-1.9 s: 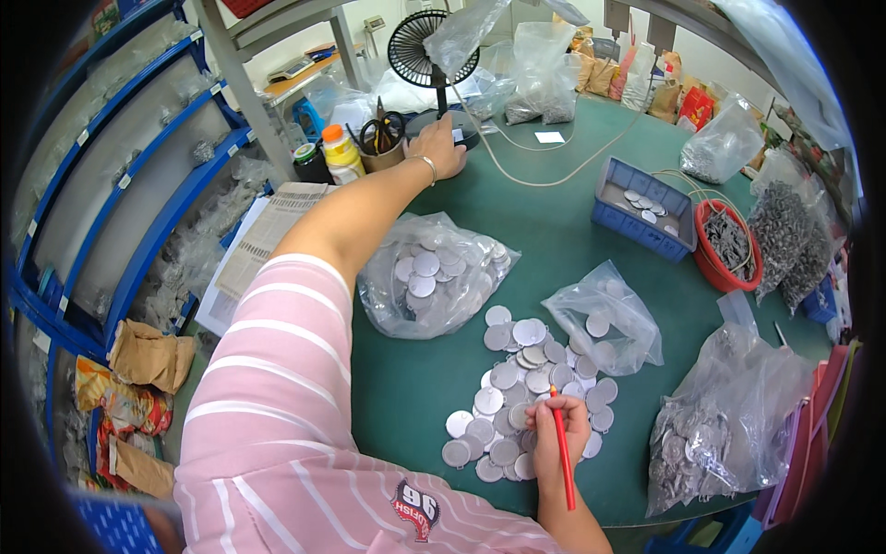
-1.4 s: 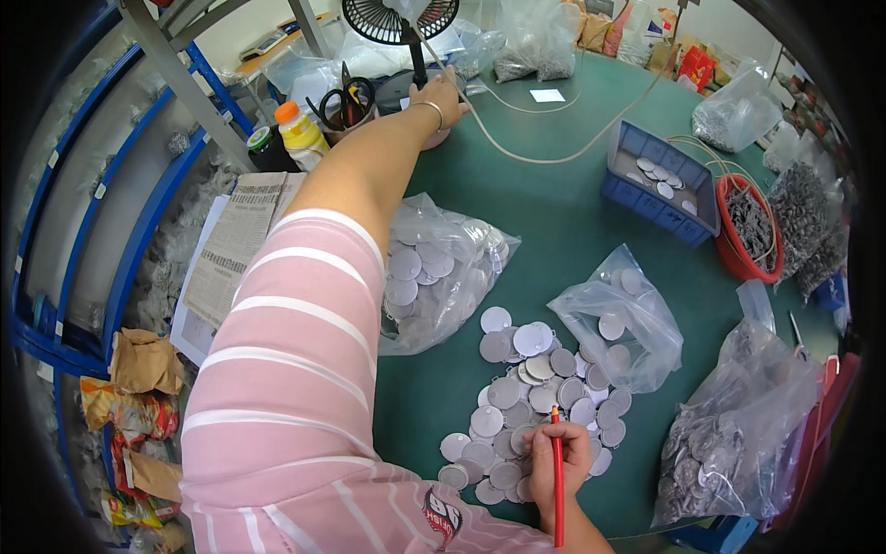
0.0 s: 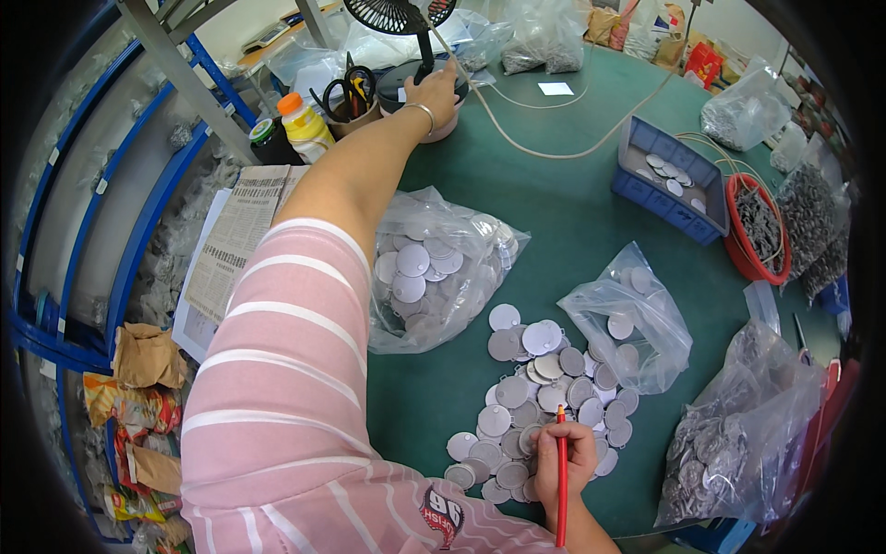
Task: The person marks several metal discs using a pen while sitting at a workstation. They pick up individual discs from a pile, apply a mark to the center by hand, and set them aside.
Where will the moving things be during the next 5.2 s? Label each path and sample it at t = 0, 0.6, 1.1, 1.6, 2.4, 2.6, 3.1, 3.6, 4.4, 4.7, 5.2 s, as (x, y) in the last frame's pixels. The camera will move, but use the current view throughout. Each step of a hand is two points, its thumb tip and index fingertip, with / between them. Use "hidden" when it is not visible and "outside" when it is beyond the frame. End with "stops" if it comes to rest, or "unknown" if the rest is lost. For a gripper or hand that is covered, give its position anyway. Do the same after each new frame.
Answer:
red pen-like tool: (562, 478) (560, 479) (559, 474) (560, 468) (604, 510) (564, 521) (524, 499) (519, 504) (518, 507) stops
round silver metal disc: hidden hidden hidden hidden (477, 446) (480, 450) (484, 445) (466, 464) (479, 458) stops
left hand: (453, 100)/(451, 59) (453, 103)/(448, 55) (447, 95)/(441, 55) (497, 279)/(518, 269) (473, 448)/(474, 437) (474, 442)/(475, 433) (488, 456)/(491, 436) (472, 475)/(474, 450) (469, 457)/(474, 437) (478, 466)/(484, 444) (468, 457)/(472, 440)
right hand: (544, 436)/(552, 431) (543, 435)/(551, 432) (542, 432)/(550, 429) (544, 427)/(550, 421) (592, 460)/(600, 456) (550, 480)/(561, 475) (516, 471)/(530, 462) (520, 472)/(528, 464) (496, 468)/(508, 460) stops

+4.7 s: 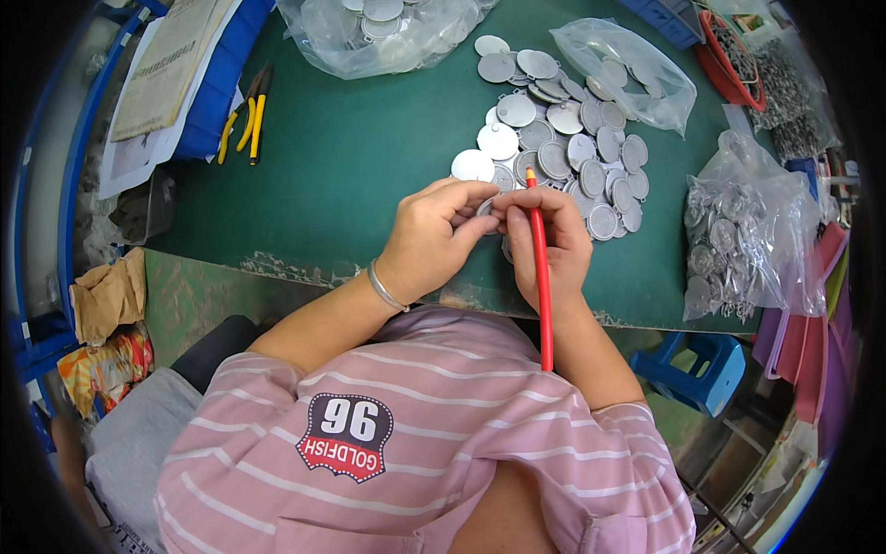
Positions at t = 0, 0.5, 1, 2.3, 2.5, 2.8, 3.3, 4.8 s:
red pen-like tool: (541, 269) (550, 267) (598, 265) (573, 277) (575, 279) (560, 280) (549, 284) (589, 258)
left hand: (490, 216)/(494, 183) (480, 195)/(477, 180) (473, 187)/(471, 178) (473, 190)/(471, 182) (473, 188)/(471, 180) (475, 190)/(471, 182) (475, 192)/(467, 187) (489, 198)/(488, 198)
right hand: (514, 208)/(521, 197) (516, 207)/(525, 195) (552, 217)/(554, 220) (511, 231)/(522, 239) (512, 232)/(523, 239) (499, 233)/(511, 240) (487, 240)/(501, 239) (565, 195)/(568, 186)

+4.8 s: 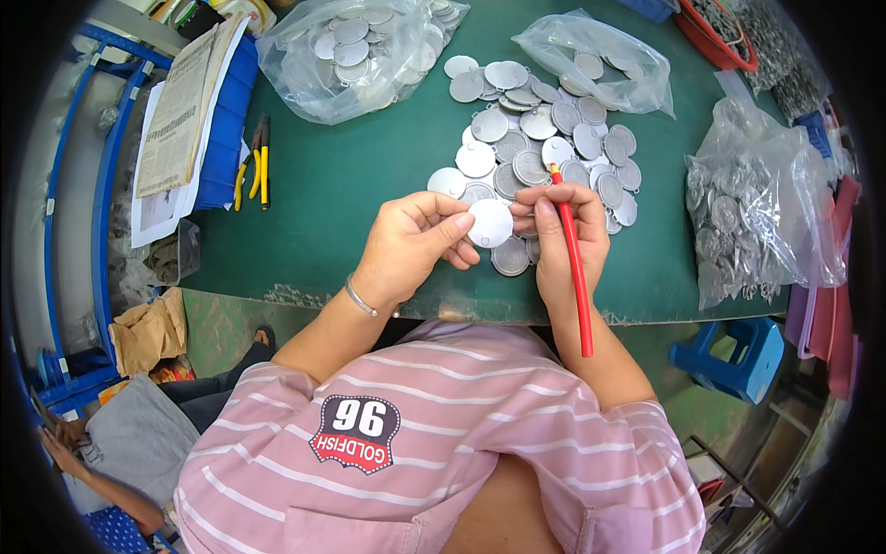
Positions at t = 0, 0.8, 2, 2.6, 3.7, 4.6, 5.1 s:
red pen-like tool: (574, 260) (567, 263) (578, 271) (568, 275) (587, 256) (532, 262) (575, 257)
round silver metal disc: (489, 223) (353, 78) stops
round silver metal disc: hidden (480, 193) (485, 205) (487, 206) (486, 209) (484, 207) (501, 204)
left hand: (469, 215)/(471, 215) (458, 201)/(452, 171) (477, 192)/(478, 192) (478, 192)/(479, 193) (477, 195)/(480, 192) (473, 187)/(480, 187) (476, 197)/(484, 208)
right hand: (542, 201)/(545, 191) (533, 211)/(536, 198) (517, 228)/(530, 241) (507, 228)/(520, 239) (526, 216)/(537, 227) (507, 216)/(509, 204) (543, 201)/(547, 189)

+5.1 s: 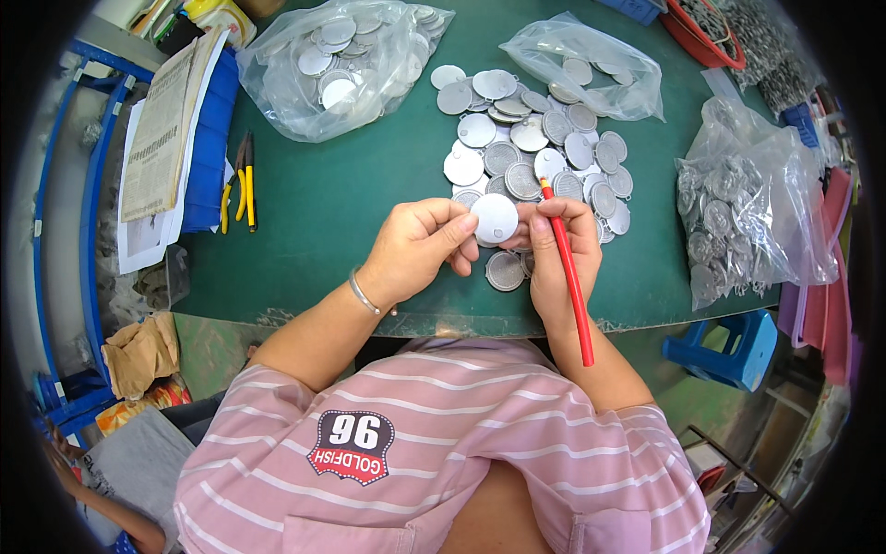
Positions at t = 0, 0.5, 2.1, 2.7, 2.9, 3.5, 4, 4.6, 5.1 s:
red pen-like tool: (570, 271) (566, 276) (570, 286) (567, 287) (555, 288) (535, 273) (569, 286) (581, 286) (579, 273)
round silver metal disc: (493, 219) (340, 95) stops
left hand: (469, 215)/(477, 224) (453, 207)/(447, 179) (477, 196)/(477, 189) (479, 199)/(478, 190) (478, 197)/(478, 189) (475, 196)/(480, 190) (468, 193)/(478, 186) (470, 195)/(480, 190) (475, 201)/(485, 194)
right hand: (537, 217)/(540, 204) (534, 222)/(536, 213) (508, 236)/(523, 248) (500, 239)/(517, 250) (490, 243)/(506, 252) (506, 230)/(532, 193) (516, 245)/(523, 241) (526, 244)/(532, 246) (524, 237)/(528, 236)

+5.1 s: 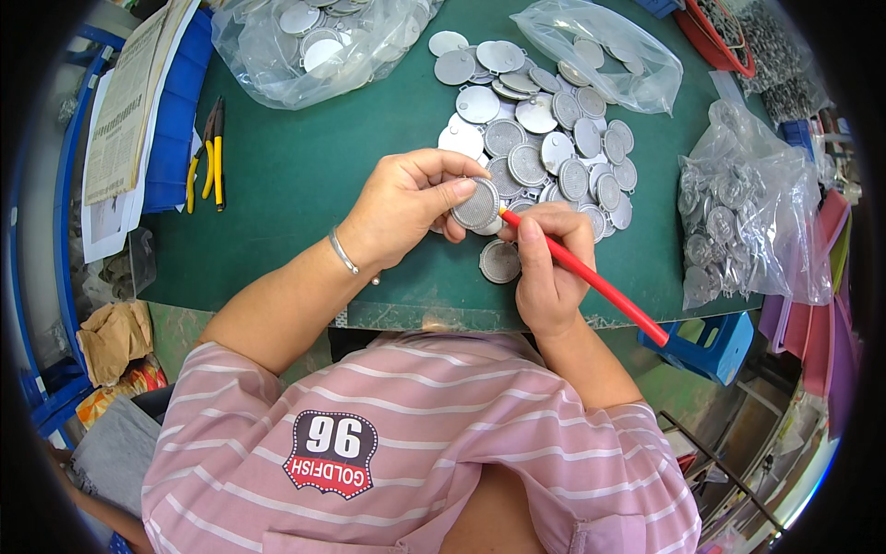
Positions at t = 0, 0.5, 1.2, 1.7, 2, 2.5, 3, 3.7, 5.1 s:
red pen-like tool: (584, 271) (569, 270) (580, 268) (530, 273) (530, 279) (589, 271) (579, 273) (576, 271) (568, 271)
round silver metal disc: (475, 202) (499, 201) (322, 57) stops
round silver metal disc: hidden hidden (443, 210) (483, 213) (479, 209) (468, 192) (467, 194) stops
left hand: (473, 182)/(483, 176) (476, 191)/(487, 202) (443, 206)/(439, 159) (482, 192)/(483, 176) (483, 197)/(489, 179) (467, 185)/(470, 164) (466, 185)/(470, 165) (470, 190)/(475, 171) (469, 186)/(476, 170)
right hand: (527, 227)/(531, 227) (534, 211)/(543, 202) (556, 204)/(560, 193) (495, 229)/(518, 212) (504, 222)/(518, 212) (531, 223)/(542, 224) (519, 222)/(531, 226) (517, 220)/(529, 221) (513, 223)/(526, 218)

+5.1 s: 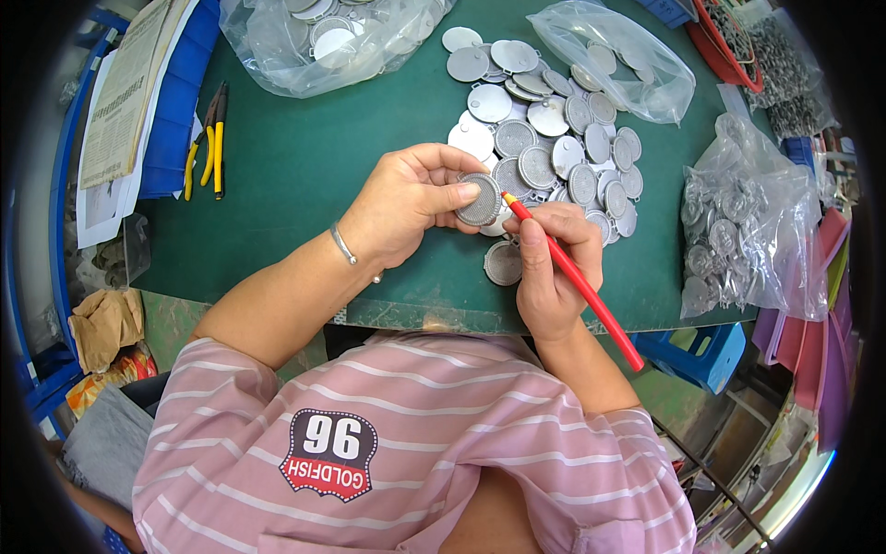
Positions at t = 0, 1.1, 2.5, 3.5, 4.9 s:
red pen-like tool: (574, 277) (579, 285) (573, 291) (557, 281) (588, 295)
round silver metal disc: (476, 199) (475, 195) (473, 192) (504, 212) (484, 191)
left hand: (479, 186)/(485, 170) (476, 181)/(480, 166) (483, 178)/(475, 171) (499, 209)/(501, 202) (482, 188)/(476, 188)
right hand: (522, 225)/(535, 221) (524, 236)/(536, 238) (509, 239)/(522, 245) (517, 219)/(536, 210) (546, 230)/(558, 230)

